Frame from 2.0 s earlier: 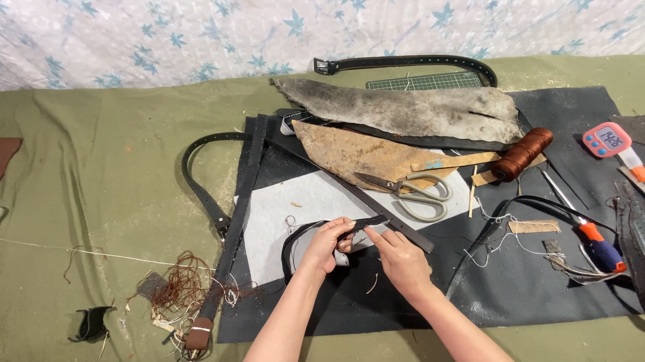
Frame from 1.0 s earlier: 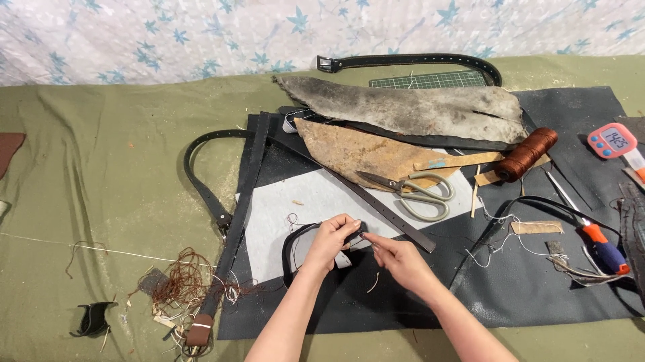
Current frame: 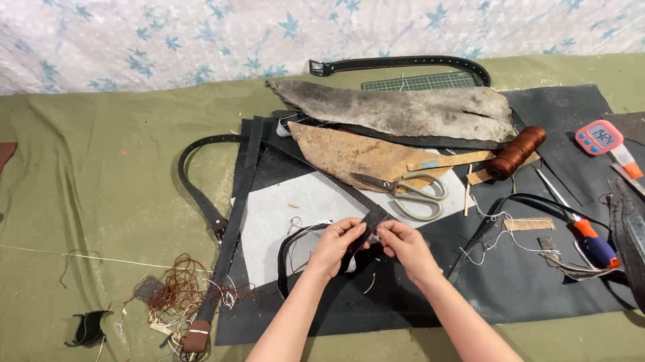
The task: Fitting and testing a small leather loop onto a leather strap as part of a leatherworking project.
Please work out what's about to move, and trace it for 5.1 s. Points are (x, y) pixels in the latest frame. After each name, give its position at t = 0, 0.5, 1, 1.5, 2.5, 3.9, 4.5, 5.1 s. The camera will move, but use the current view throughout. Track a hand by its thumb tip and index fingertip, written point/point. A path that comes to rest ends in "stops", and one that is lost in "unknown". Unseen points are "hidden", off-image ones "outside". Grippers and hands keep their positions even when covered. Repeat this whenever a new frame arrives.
black leather strap with white backing: (298, 233) (299, 232) (289, 242) (291, 237) (308, 230) (363, 228) (380, 239) (396, 227)
wooden-handled awl: (387, 249) (413, 272) (413, 272) (413, 272) (413, 272) (413, 272) (413, 272) (398, 258)
left hand: (365, 226)/(368, 226) (368, 225)/(368, 226) (321, 204)/(321, 207) (341, 210)/(342, 210) (368, 223)/(371, 231) (339, 205)/(341, 205) (302, 197)/(305, 193) (326, 205)/(329, 196)
right hand: (381, 231)/(376, 228) (373, 238)/(374, 238) (466, 201)/(455, 230) (542, 198)/(581, 195) (384, 198)/(379, 214) (374, 232)/(364, 233) (457, 193)/(461, 185) (406, 261)/(397, 243)

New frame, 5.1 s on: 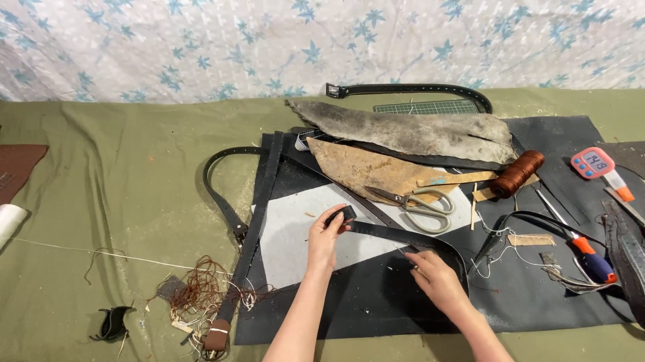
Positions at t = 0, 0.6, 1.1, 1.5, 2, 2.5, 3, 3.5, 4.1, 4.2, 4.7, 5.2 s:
black leather strap with white backing: (408, 237) (429, 241) (409, 238) (403, 238) (397, 237) (396, 237) (426, 240) stops
wooden-handled awl: (415, 261) (400, 269) (406, 260) (412, 251) (419, 240) (413, 248) (389, 242) (406, 280) (406, 283) (406, 283) (407, 282) hidden
left hand: (342, 214)/(345, 206) (359, 219)/(365, 218) (342, 214)/(350, 212) (350, 214)/(362, 213) (349, 215)/(359, 216) (353, 216)/(361, 217) (357, 219)/(364, 219) (369, 233)/(368, 233) (372, 234)/(367, 235) (371, 235)/(367, 235) (369, 232)/(366, 234) (373, 234)/(381, 234)
right hand: (415, 272)/(407, 254) (377, 240)/(375, 237) (486, 221)/(483, 215) (444, 218)/(421, 217) (430, 212)/(415, 219) (435, 209)/(422, 218) (389, 240)/(378, 227) (382, 245)/(374, 233) stops

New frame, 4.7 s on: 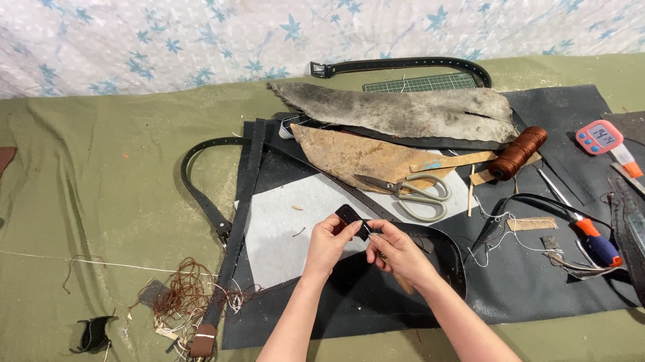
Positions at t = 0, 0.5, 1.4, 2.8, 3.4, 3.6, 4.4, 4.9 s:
wooden-handled awl: (399, 277) hidden hidden hidden hidden hidden (362, 231) (365, 252)
left hand: (359, 225)/(355, 227) (361, 228)/(370, 229) (376, 243)/(382, 239) (363, 228)/(369, 236) (363, 229)/(359, 237) (364, 228)/(358, 237) (346, 214)/(346, 224) (335, 209)/(334, 219)
right hand: (373, 238)/(365, 226) (373, 236)/(366, 228) (382, 239)/(376, 240) (378, 240)/(375, 234) (369, 246)/(369, 244) (371, 247)/(366, 242) (376, 246)/(364, 229) (361, 255)/(361, 247)

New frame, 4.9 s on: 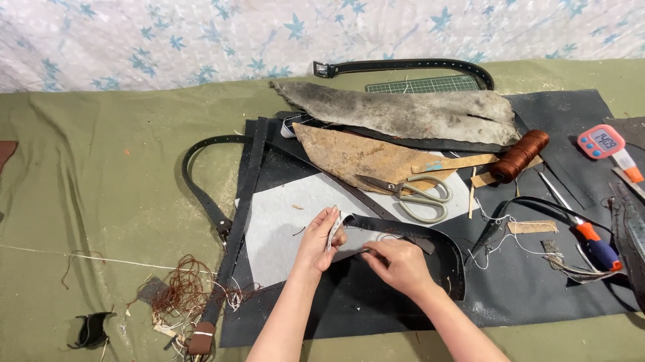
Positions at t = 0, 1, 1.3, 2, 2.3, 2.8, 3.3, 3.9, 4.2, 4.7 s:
black leather strap with white backing: (407, 228) (406, 229) (406, 228) (439, 236) (419, 229) (417, 230) (416, 230) (417, 233) (403, 230) (406, 229)
wooden-handled awl: (367, 251) (396, 291) (396, 291) (396, 291) (396, 291) (396, 291) (396, 291) (396, 291) (396, 291) (384, 293)
left hand: (338, 208)/(336, 218) (330, 209)/(326, 214) (328, 205)/(329, 213) (368, 232)/(360, 208) (366, 222)/(365, 216) (351, 216)/(352, 228) (342, 209)/(355, 228) (355, 217)/(359, 230) (335, 210)/(342, 222) (336, 206)/(328, 230)
right hand: (363, 255)/(363, 247) (542, 206)/(519, 230) (530, 206)/(546, 205) (387, 225)/(387, 233) (368, 246)/(374, 251) (363, 251)/(365, 255) (355, 250)/(375, 261) (361, 241)/(372, 259) (435, 252)/(428, 223) (379, 301)/(376, 290)

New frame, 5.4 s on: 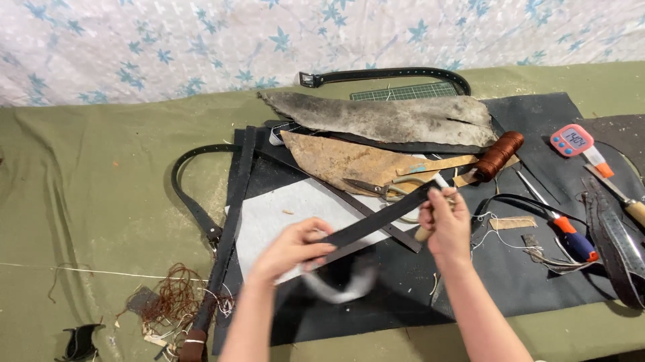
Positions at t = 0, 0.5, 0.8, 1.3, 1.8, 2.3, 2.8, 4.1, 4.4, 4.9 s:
black leather strap with white backing: (361, 228) (301, 256) (322, 251) (281, 262) (275, 264) (273, 261) (273, 262) (274, 262) (275, 260) (280, 261)
wooden-handled awl: (424, 229) (413, 253) (416, 253) (402, 258) (388, 263) (373, 269) (372, 269) (370, 260) (369, 254) (366, 243)
left hand: (331, 251)/(332, 238) (366, 254)/(354, 240) (382, 236)/(384, 223) (354, 256)/(359, 242) (352, 269)/(361, 245) (345, 265)/(351, 258) (347, 268)/(352, 261) (351, 260)/(355, 257) (356, 249)/(345, 257) (352, 236)/(349, 243)
right hand: (432, 192)/(439, 194) (405, 222)/(409, 223) (410, 221)/(412, 222) (392, 241)/(381, 239) (370, 268)/(362, 266) (372, 271)/(360, 263) (372, 272)/(359, 264) (370, 264)/(360, 260) (372, 257)/(360, 252) (368, 246)/(359, 238)

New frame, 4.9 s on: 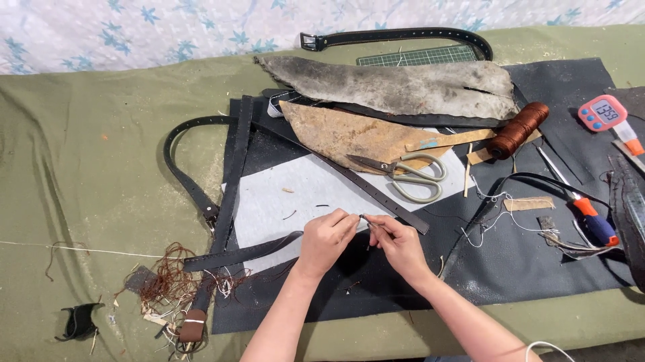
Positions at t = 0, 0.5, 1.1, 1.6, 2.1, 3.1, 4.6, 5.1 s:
black leather strap with white backing: (280, 242) (291, 247) (296, 251) (294, 256) (296, 259) (293, 259) (294, 250) (294, 250)
wooden-handled awl: (371, 224) (375, 228) hidden hidden hidden (397, 267) (402, 266) (411, 274)
left hand: (356, 218)/(353, 225) (371, 233)/(371, 234) (384, 240)/(374, 228) (367, 225)/(369, 230) (368, 226)/(371, 230) (362, 220)/(369, 230) (368, 228)/(368, 229) (363, 221)/(364, 225)
right hand: (373, 227)/(364, 219) (382, 232)/(377, 225) (389, 233)/(387, 229) (377, 234)/(388, 234) (380, 233)/(372, 232) (378, 232)/(373, 245) (378, 230)/(375, 240) (377, 235)/(366, 232)

